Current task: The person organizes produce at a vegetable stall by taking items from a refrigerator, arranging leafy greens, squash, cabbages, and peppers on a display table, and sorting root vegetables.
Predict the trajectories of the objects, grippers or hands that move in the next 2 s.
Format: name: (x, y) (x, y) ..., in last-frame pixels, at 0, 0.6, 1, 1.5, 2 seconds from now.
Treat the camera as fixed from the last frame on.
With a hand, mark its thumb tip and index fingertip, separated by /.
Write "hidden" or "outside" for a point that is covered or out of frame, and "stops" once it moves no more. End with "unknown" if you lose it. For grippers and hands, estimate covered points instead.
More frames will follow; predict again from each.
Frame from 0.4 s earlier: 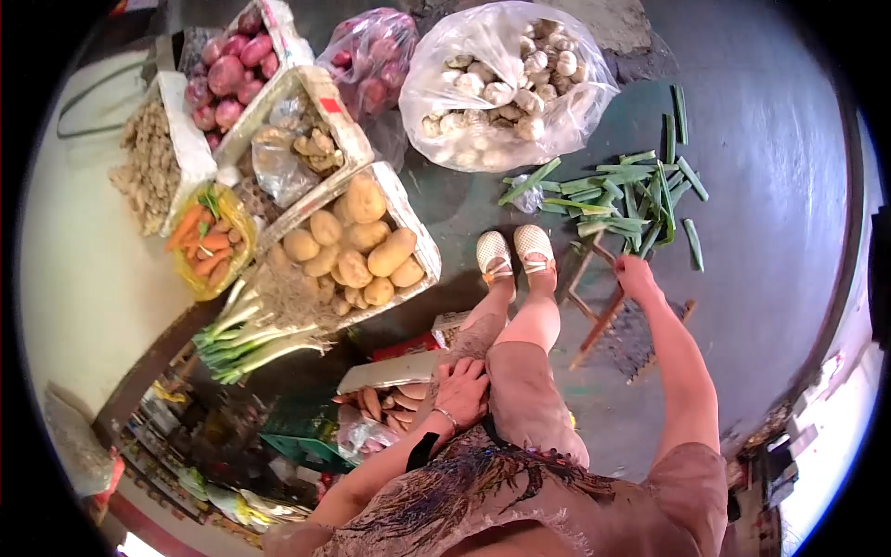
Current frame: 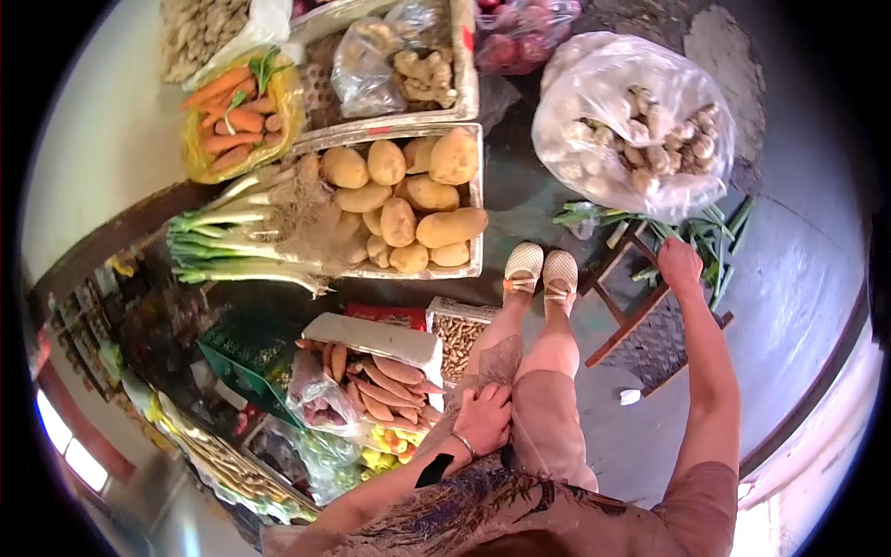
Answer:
wooden folding stool with woven seat: (649, 320) (641, 308) (660, 279) hidden hidden
left hand: (508, 421)/(509, 408) (475, 375)/(480, 361) (470, 236)/(474, 221) (439, 272)/(430, 256) (529, 315)/(507, 287)
right hand: (667, 248)/(668, 251) (663, 239)/(666, 242) (664, 243)/(663, 246) (658, 236)/(656, 235) (681, 255)/(675, 253)

